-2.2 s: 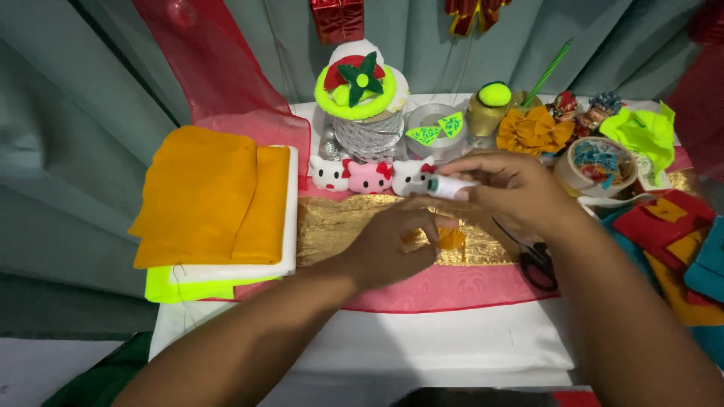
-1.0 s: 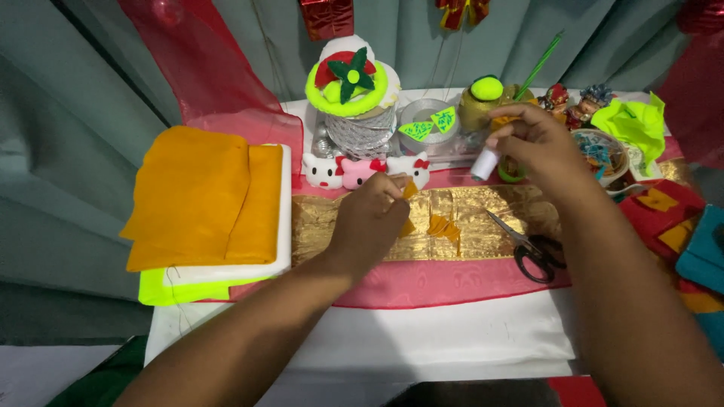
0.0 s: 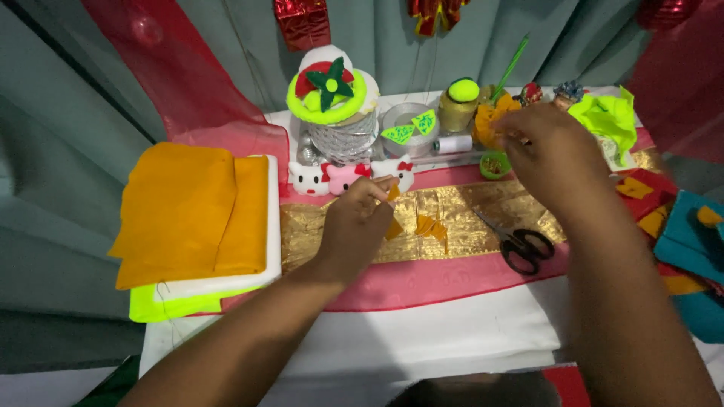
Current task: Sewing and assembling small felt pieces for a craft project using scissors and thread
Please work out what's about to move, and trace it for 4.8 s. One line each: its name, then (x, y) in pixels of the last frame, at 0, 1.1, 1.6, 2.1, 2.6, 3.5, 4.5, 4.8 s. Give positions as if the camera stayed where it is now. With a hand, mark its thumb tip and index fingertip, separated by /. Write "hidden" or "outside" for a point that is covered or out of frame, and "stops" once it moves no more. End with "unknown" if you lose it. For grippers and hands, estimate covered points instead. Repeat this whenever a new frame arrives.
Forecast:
small orange felt piece: (393, 192) (389, 188) (391, 188) (391, 187) (376, 185) (405, 206) (404, 198) (400, 192)
black-handled scissors: (512, 241) (464, 193) (477, 224) (477, 238) stops
left hand: (387, 205)/(388, 206) (387, 198)/(383, 200) (389, 198)/(385, 203) (390, 196)/(388, 194) (378, 190)/(372, 192) (394, 204)/(393, 199) (394, 201)/(386, 208) (391, 198)/(385, 205)
right hand: (508, 143)/(496, 132) (489, 179)/(479, 173) (496, 234)/(480, 209) (413, 193)/(404, 176) (425, 163)/(423, 166) (416, 196)/(418, 188) (414, 222)/(414, 219) (410, 227)/(404, 233)

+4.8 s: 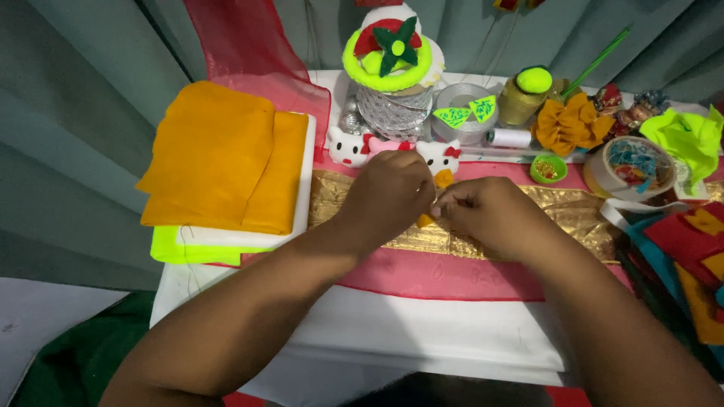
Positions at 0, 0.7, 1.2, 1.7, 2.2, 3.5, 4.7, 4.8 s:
small orange felt piece: (443, 180) (453, 212) (445, 195) (438, 178) (457, 216) (440, 180) (435, 166) (432, 165)
left hand: (432, 184)/(423, 190) (444, 202)/(434, 204) (431, 202)/(421, 203) (426, 190)/(416, 190) (438, 207)/(433, 210) (426, 192)/(414, 195) (436, 175)/(438, 169) (432, 175)/(435, 168)
right hand: (447, 218)/(438, 223) (454, 185)/(448, 182) (450, 205)/(447, 199) (443, 214)/(437, 208) (455, 192)/(449, 181) (447, 210)/(449, 200) (460, 165)/(458, 160) (466, 161)/(464, 157)

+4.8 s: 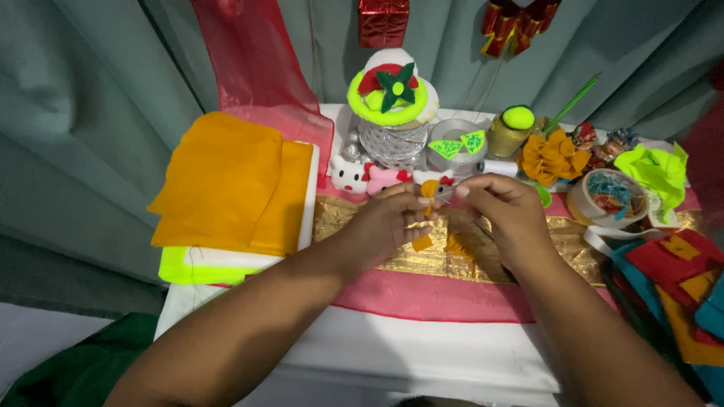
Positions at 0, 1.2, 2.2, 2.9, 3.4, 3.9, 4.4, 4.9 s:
small orange felt piece: (429, 192) (435, 190) (460, 220) (466, 226) (455, 221) (448, 220) (442, 222) (446, 227)
left hand: (429, 201)/(431, 195) (425, 198)/(429, 186) (446, 215)/(447, 208) (445, 212)/(445, 188) (438, 212)/(446, 202) (432, 213)/(449, 199) (430, 203)/(434, 181) (436, 219)/(439, 187)
right hand: (460, 189)/(458, 185) (456, 194)/(451, 203) (471, 202)/(475, 201) (461, 203)/(465, 201) (452, 203)/(458, 201) (454, 201)/(460, 200) (448, 204)/(454, 203) (442, 208)/(448, 203)

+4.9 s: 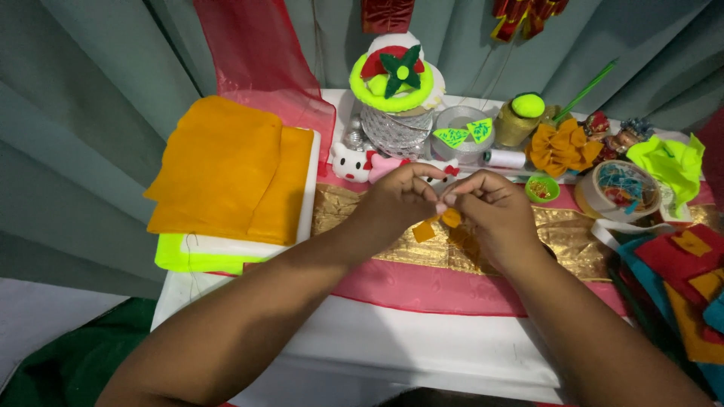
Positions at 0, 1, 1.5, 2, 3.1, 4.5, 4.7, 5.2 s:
small orange felt piece: (450, 217) (449, 219) (447, 219) (440, 206) (447, 227) (442, 210) stops
left hand: (440, 208)/(444, 176) (435, 210)/(441, 182) (434, 209)/(437, 180) (429, 194)/(430, 168) (435, 201)/(443, 179) (437, 193)/(444, 169) (436, 195)/(443, 168) (435, 200)/(442, 169)
right hand: (446, 197)/(453, 192) (444, 200)/(447, 188) (437, 198)/(448, 169) (454, 186)/(460, 160) (447, 198)/(443, 196) (452, 192)/(453, 186) (453, 190)/(453, 184) (456, 193)/(451, 169)

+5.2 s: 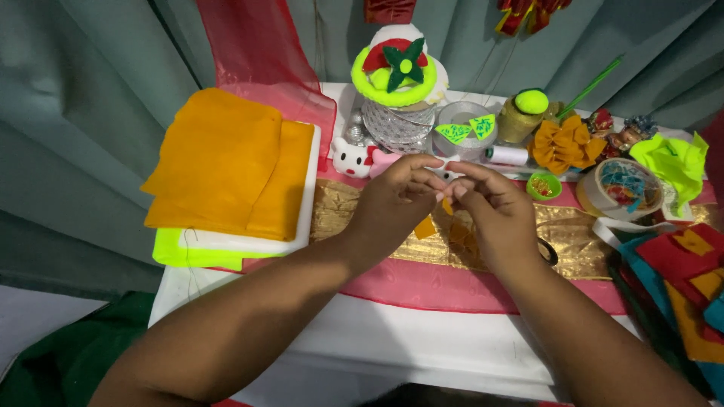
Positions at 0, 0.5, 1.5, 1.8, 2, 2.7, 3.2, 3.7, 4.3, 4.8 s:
small orange felt piece: (447, 206) (437, 208) (441, 197) (435, 195) (436, 194) (433, 192) (428, 183) (438, 186) (431, 183) (428, 190)
left hand: (437, 196)/(444, 165) (439, 193)/(442, 162) (437, 203)/(448, 169) (441, 202)/(447, 168) (440, 202)/(445, 168) (433, 201)/(441, 165) (426, 189)/(440, 154) (435, 188)/(456, 164) (431, 190)/(440, 159) (430, 197)/(444, 180)
right hand: (458, 189)/(453, 165) (444, 200)/(448, 166) (455, 192)/(462, 167) (453, 193)/(464, 171) (453, 193)/(465, 170) (453, 195)/(463, 169) (471, 183)/(477, 171) (444, 194)/(445, 187) (448, 196)/(447, 192) (455, 191)/(455, 187)

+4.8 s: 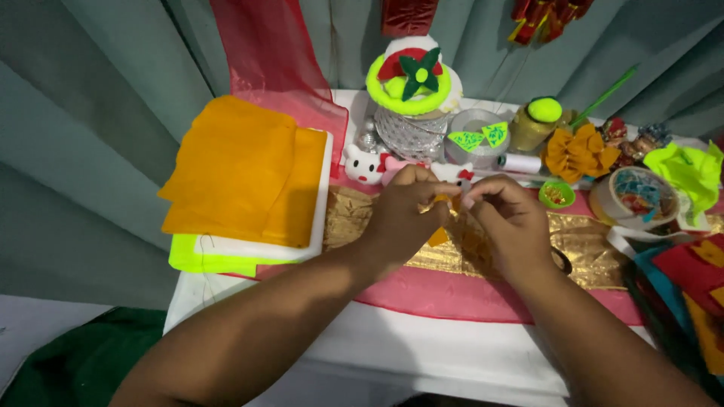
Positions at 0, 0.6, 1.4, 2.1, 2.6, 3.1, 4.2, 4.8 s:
small orange felt piece: (442, 200) (459, 203) (452, 213) (450, 222) (459, 218) (466, 219) (466, 224) (457, 208)
right hand: (469, 201)/(469, 197) (468, 198)/(469, 194) (469, 198)/(469, 193) (467, 202)/(458, 193) (466, 194)/(466, 189) (469, 193)/(467, 190) (476, 187)/(471, 182) (462, 220)/(456, 216)

